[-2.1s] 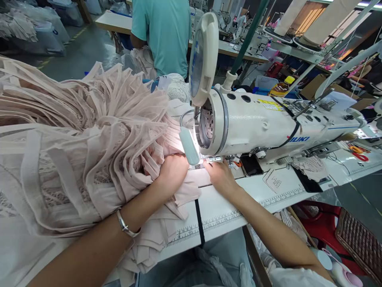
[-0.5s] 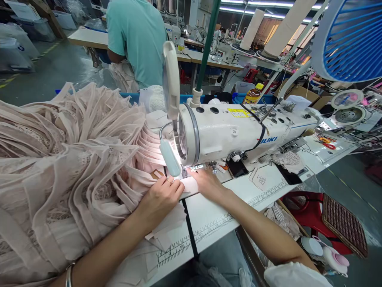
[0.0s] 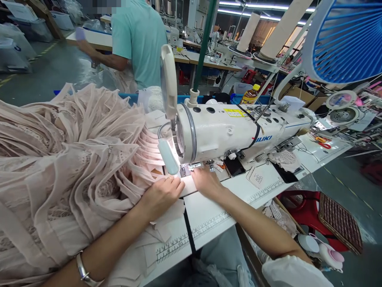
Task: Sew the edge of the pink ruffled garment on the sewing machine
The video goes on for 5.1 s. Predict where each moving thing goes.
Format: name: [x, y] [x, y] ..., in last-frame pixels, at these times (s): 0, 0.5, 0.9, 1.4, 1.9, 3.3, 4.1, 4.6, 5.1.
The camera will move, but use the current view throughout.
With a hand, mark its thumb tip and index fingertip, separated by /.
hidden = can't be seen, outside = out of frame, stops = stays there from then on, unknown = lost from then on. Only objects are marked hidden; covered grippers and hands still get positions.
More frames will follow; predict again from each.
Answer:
pink ruffled garment: [188, 185] [158, 169] hidden hidden hidden hidden hidden hidden hidden
pink ruffled garment: hidden [177, 188] [177, 183] [189, 184] [184, 183] [188, 182] [190, 182] [190, 182] [186, 185]
left hand: [172, 184]/[175, 190] [170, 184]/[178, 177] [181, 196]/[188, 186] [175, 192]/[184, 181] [178, 192]/[191, 183] [182, 191]/[191, 181] [183, 187]/[189, 178] [181, 186]/[189, 176] [172, 184]/[180, 183]
right hand: [195, 171]/[193, 173] [202, 168]/[201, 171] [195, 181]/[192, 181] [197, 175]/[193, 177] [189, 179]/[191, 177] [195, 176]/[185, 175] [198, 176]/[184, 172] [199, 177]/[184, 173] [196, 176]/[184, 174]

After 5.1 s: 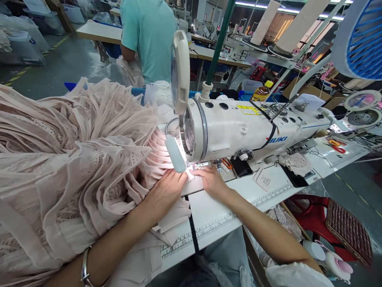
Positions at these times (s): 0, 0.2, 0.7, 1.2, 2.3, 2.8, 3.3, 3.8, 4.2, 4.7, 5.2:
left hand: [177, 182]/[184, 180] [180, 181]/[186, 178] [184, 181]/[189, 180] [186, 184]/[186, 187] [180, 183]/[186, 180] [181, 182]/[187, 179] [183, 180]/[186, 178] [184, 181]/[183, 175] [182, 174]/[181, 173] [183, 176]/[183, 168] [184, 174]/[183, 168]
right hand: [201, 174]/[189, 172] [202, 176]/[188, 172] [198, 176]/[191, 173] [194, 177]/[194, 183] [202, 179]/[191, 182] [200, 180]/[189, 180] [202, 177]/[189, 174] [202, 176]/[189, 171] stops

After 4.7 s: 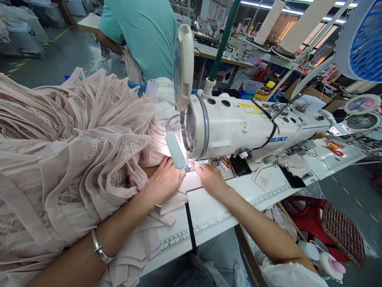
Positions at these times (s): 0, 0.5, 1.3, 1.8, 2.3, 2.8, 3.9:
pink ruffled garment: hidden hidden hidden hidden [171, 187] [183, 177] [187, 178]
left hand: [182, 173]/[183, 166] [183, 171]/[183, 165] [183, 172]/[183, 167] [173, 176]/[177, 180] [159, 214]/[163, 222] [175, 189]/[183, 182] [178, 185]/[187, 174]
right hand: [203, 172]/[193, 170] [203, 173]/[191, 168] [202, 173]/[189, 167] [195, 170]/[190, 169] [188, 191]/[188, 195] [221, 166]/[217, 166] [201, 174]/[198, 176]

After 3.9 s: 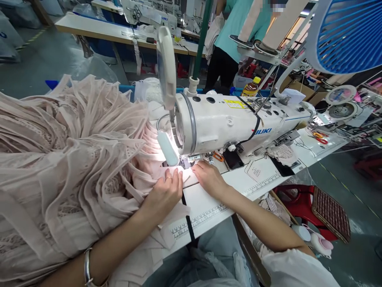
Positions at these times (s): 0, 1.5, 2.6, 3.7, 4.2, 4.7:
left hand: [174, 182]/[182, 172] [176, 179]/[181, 179] [181, 182]/[189, 171] [171, 179]/[178, 179] [177, 182]/[185, 177] [180, 184]/[189, 173]
right hand: [196, 170]/[193, 173] [188, 177]/[183, 169] [197, 170]/[183, 165] [198, 170]/[184, 169] [188, 170]/[186, 168] [196, 169]/[184, 165]

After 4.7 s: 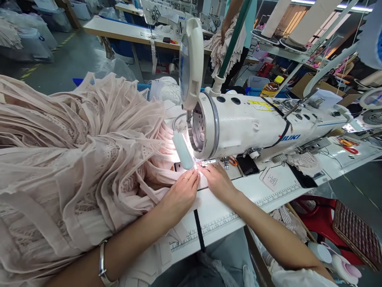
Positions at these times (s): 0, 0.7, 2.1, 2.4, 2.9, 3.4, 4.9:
pink ruffled garment: [199, 179] [200, 179] [195, 182] [197, 180] [195, 185] [196, 184] [199, 181]
left hand: [191, 186]/[200, 176] [191, 184]/[198, 174] [183, 174]/[188, 177] [189, 172]/[192, 174] [194, 179]/[193, 182] [191, 181]/[191, 182] [191, 179]/[196, 176]
right hand: [207, 172]/[195, 166] [206, 172]/[194, 167] [207, 175]/[193, 170] [210, 174]/[195, 169] [200, 177]/[198, 178] [203, 172]/[201, 179] [208, 172]/[200, 171]

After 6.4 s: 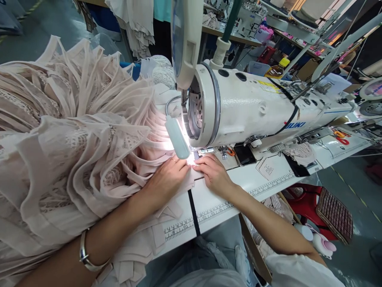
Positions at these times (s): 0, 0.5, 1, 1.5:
left hand: [184, 171]/[187, 172] [183, 171]/[191, 166] [182, 168]/[189, 162] [183, 161]/[186, 164]
right hand: [203, 166]/[191, 170] [206, 167]/[193, 170] [202, 166]/[191, 166] [205, 165]/[190, 161]

